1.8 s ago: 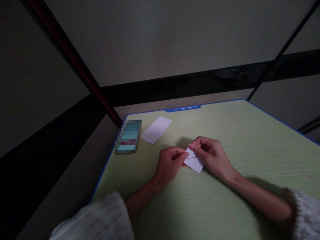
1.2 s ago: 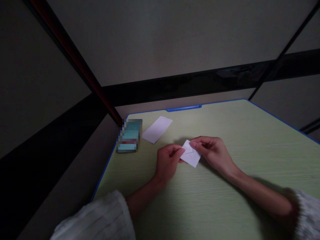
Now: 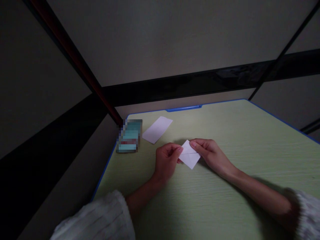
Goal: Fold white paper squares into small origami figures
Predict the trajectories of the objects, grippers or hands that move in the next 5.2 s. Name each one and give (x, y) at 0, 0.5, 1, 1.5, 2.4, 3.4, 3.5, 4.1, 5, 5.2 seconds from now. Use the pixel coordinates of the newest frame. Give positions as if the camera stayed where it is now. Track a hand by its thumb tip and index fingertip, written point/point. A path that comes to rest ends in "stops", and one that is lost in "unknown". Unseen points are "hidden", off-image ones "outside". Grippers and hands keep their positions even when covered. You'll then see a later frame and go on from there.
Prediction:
folded white origami paper: (190, 155) (188, 153) (191, 154) (191, 158) (186, 159) (186, 157) (186, 157) (184, 157) (193, 162) (194, 161)
left hand: (184, 148)/(184, 152) (183, 147)/(183, 151) (185, 147)/(185, 153) (186, 149)/(187, 152) (182, 146)/(182, 152) (185, 148)/(183, 151) (185, 147)/(183, 151) (180, 146)/(180, 152) (193, 157)/(189, 165) (194, 156)/(188, 165)
right hand: (189, 143)/(186, 153) (188, 144)/(185, 149) (190, 143)/(189, 148) (189, 145)/(187, 151) (184, 157)/(185, 146) (188, 148)/(188, 150) (190, 145)/(194, 150) (188, 148)/(193, 153) (188, 148)/(189, 156) (190, 148)/(191, 157)

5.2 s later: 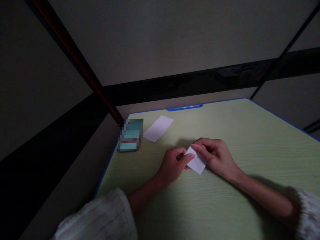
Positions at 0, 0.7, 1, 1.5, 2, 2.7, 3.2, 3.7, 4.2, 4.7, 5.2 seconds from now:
folded white origami paper: (195, 160) (185, 147) (184, 147) (182, 146) (183, 146) (183, 150) (189, 158) (191, 161) (191, 165) (194, 164) (187, 153)
left hand: (195, 155)/(190, 164) (177, 140)/(176, 148) (182, 144)/(181, 147) (181, 143)/(180, 149) (182, 144)/(181, 147) (186, 147)/(184, 153) (191, 155)/(185, 163) (191, 159)/(186, 165) (189, 163)/(187, 168) (197, 160)/(191, 167) (189, 149)/(184, 157)
right hand: (191, 147)/(192, 156) (193, 144)/(193, 142) (191, 149)/(194, 147) (193, 145)/(197, 144) (192, 145)/(194, 148) (189, 149)/(194, 147) (186, 153)/(189, 155) (191, 154)/(191, 162) (188, 160)/(188, 162) (188, 147)/(198, 160) (187, 147)/(197, 155)

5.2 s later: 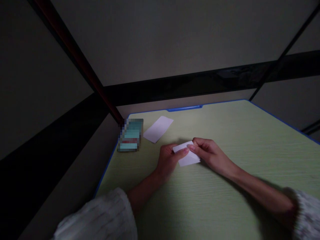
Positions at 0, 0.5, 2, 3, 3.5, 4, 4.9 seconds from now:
folded white origami paper: (186, 153) (181, 148) (183, 151) (187, 153) stops
left hand: (189, 149)/(184, 157) (182, 143)/(181, 148) (187, 147)/(186, 153) (190, 150)/(188, 157) stops
right hand: (186, 147)/(197, 155) (193, 143)/(191, 147) (192, 153)/(188, 153) (189, 147)/(193, 148) (191, 144)/(194, 146) (189, 145)/(194, 148) (188, 145)/(189, 148)

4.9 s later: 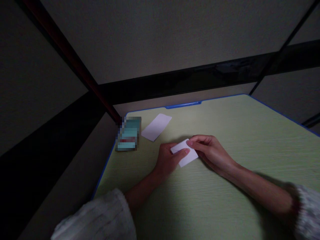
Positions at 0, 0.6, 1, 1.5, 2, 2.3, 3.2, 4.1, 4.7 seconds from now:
folded white origami paper: (185, 153) (185, 153) (184, 154) (184, 155) (185, 144) (179, 141) (183, 144) (183, 144) (184, 142)
left hand: (189, 150)/(185, 157) (190, 150)/(186, 156) (189, 148)/(185, 154) (190, 151)/(184, 157) (192, 149)/(191, 150) (179, 138)/(181, 143) (186, 145)/(184, 152) (186, 145)/(183, 153) (186, 144)/(187, 149)
right hand: (187, 142)/(188, 145) (186, 143)/(189, 148) (186, 145)/(190, 151) (186, 145)/(194, 152) (193, 137)/(197, 148) (184, 148)/(185, 154) (190, 145)/(193, 135) (189, 143)/(192, 140) (188, 144)/(190, 143)

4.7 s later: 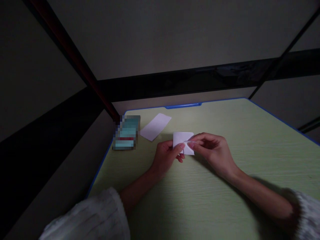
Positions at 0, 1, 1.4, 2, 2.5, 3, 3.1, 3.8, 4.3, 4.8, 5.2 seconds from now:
left hand: (186, 145)/(186, 150) (185, 145)/(187, 148) (184, 143)/(184, 152) (189, 148)/(187, 148) (185, 144)/(184, 146) (186, 145)/(185, 148) (186, 146)/(185, 148) (187, 146)/(186, 149) (188, 148)/(186, 150) (185, 146)/(184, 155) (185, 147)/(182, 155)
right hand: (188, 145)/(189, 144) (192, 151)/(183, 154) (190, 154)/(182, 156) (190, 155)/(185, 156) (183, 152)/(189, 153) (184, 152)/(190, 154) (184, 152)/(190, 154) (185, 151)/(190, 156) (187, 151)/(194, 156) (185, 153)/(188, 157) (184, 152)/(185, 159)

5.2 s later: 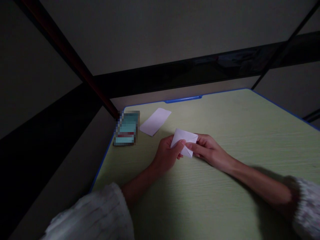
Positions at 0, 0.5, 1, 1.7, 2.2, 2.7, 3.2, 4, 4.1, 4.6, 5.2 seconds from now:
folded white origami paper: (185, 142) (183, 140) (183, 141) (184, 145) (182, 143) (185, 146) (188, 149) (187, 150) stops
left hand: (186, 140)/(183, 149) (186, 138)/(185, 145) (184, 138)/(187, 144) (189, 144)/(186, 150) (185, 139)/(182, 147) (187, 142)/(184, 150) (189, 144)/(186, 153) stops
right hand: (185, 145)/(186, 152) (185, 145)/(191, 149) (191, 140)/(187, 134) (193, 143)/(185, 140) (190, 145)/(187, 145) (190, 139)/(190, 141) (188, 139)/(192, 141) (188, 140)/(192, 141) (188, 140)/(192, 141) (188, 139)/(191, 141) (188, 137)/(192, 140)

